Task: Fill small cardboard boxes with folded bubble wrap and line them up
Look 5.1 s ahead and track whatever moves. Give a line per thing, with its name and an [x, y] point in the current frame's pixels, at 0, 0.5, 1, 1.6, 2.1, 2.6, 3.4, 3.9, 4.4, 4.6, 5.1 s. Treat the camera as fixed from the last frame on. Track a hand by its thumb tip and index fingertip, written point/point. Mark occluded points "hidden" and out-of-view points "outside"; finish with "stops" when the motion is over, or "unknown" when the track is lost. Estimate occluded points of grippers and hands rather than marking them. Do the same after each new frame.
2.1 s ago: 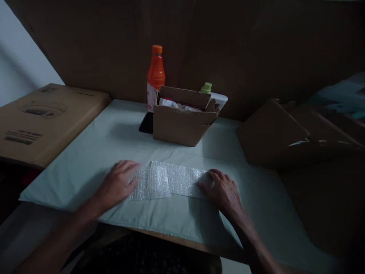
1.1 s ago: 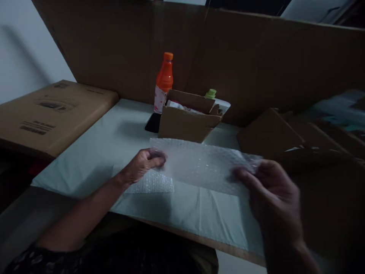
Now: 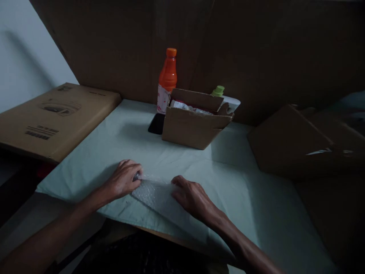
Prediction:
long bubble wrap strip: [163, 199] [179, 225] [175, 211] [179, 210] [175, 198] [173, 192] [173, 193] [173, 194] [175, 189] [177, 187] [177, 184]
left hand: [135, 178]/[139, 177] [173, 177]/[186, 175] [149, 249]/[175, 240] [172, 236]/[179, 234] [166, 217]/[166, 200] [161, 211]/[162, 191] [160, 224]/[168, 212] [162, 231]/[169, 211] [166, 207]/[168, 207] [167, 197]/[169, 196] [167, 189]/[169, 188]
right hand: [177, 192]/[171, 183] [192, 222]/[197, 197] [211, 265]/[193, 245] [206, 233]/[198, 225] [192, 219]/[192, 196] [192, 224]/[189, 212] [187, 228]/[181, 230] [186, 225]/[180, 227] [188, 213]/[183, 198] [186, 205]/[185, 190] [188, 210]/[185, 200]

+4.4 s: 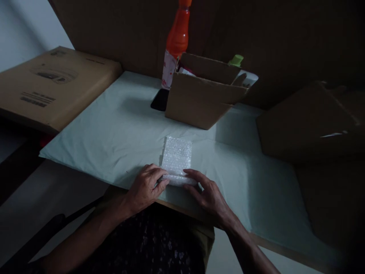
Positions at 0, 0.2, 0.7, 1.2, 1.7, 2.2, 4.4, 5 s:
long bubble wrap strip: [177, 162] [179, 161] [180, 158] [178, 154] [178, 158] [177, 161] [298, 101] [176, 119]
small cardboard box with snack packets: [202, 93] [202, 93] [202, 93] [202, 93] [202, 93] [202, 93] [203, 129] [196, 118]
left hand: [167, 177]/[169, 178] [168, 169]/[170, 169] [168, 163]/[171, 162] [168, 172]/[171, 161] [165, 170]/[175, 163] [166, 159]/[169, 150] [168, 144]/[181, 145] [169, 137]/[181, 138]
right hand: [188, 184]/[184, 171] [187, 177]/[186, 165] [188, 181]/[186, 173] [184, 176]/[178, 168] [186, 174]/[182, 167] [183, 164]/[184, 157] [276, 119]/[266, 117] [188, 126]/[191, 127]

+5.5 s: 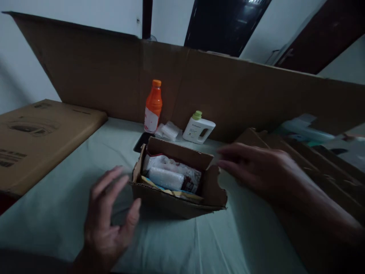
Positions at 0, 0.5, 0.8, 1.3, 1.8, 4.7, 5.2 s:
long bubble wrap strip: [167, 178] [167, 178] [167, 178] [167, 178] [167, 178] hidden [182, 144]
small cardboard box with snack packets: [177, 181] [160, 178] [226, 199] [321, 246] [332, 241] [316, 221] [316, 221]
left hand: [134, 197]/[125, 176] [140, 190]/[133, 180] [192, 205]/[184, 192] [251, 217]/[246, 199] [255, 246]/[260, 219] [171, 215]/[173, 206] [164, 178]/[168, 179]
right hand: [215, 159]/[214, 156] [187, 205]/[190, 184] [250, 246]/[248, 234] outside outside unknown

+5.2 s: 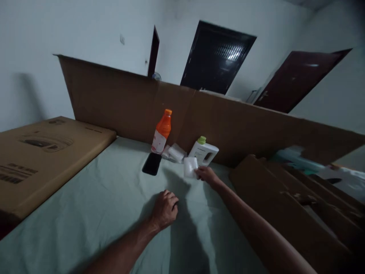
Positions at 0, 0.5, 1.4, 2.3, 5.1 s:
long bubble wrap strip: [190, 167] [186, 158] stops
left hand: [174, 202]/[178, 204] [174, 203]/[179, 204] [175, 209]/[177, 208] [226, 221]/[230, 224] [173, 163]/[172, 152]

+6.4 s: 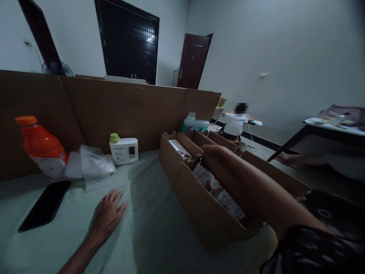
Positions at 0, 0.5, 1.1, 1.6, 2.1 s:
folded bubble wrap piece: hidden hidden [167, 153] [77, 168] [80, 164]
left hand: [123, 202]/[122, 193] [123, 202]/[122, 193] [134, 206]/[138, 196] [84, 180]/[81, 174] [117, 162]/[114, 162]

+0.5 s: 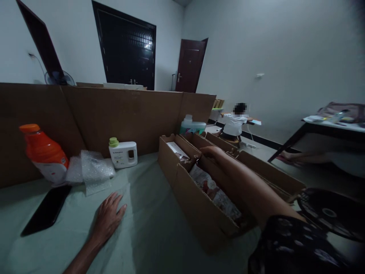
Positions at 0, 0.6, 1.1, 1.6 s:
folded bubble wrap piece: hidden [162, 155] [77, 172] [80, 169]
left hand: [122, 204]/[121, 196] [131, 207]/[136, 198] [84, 183]/[81, 178] [116, 165]/[113, 165]

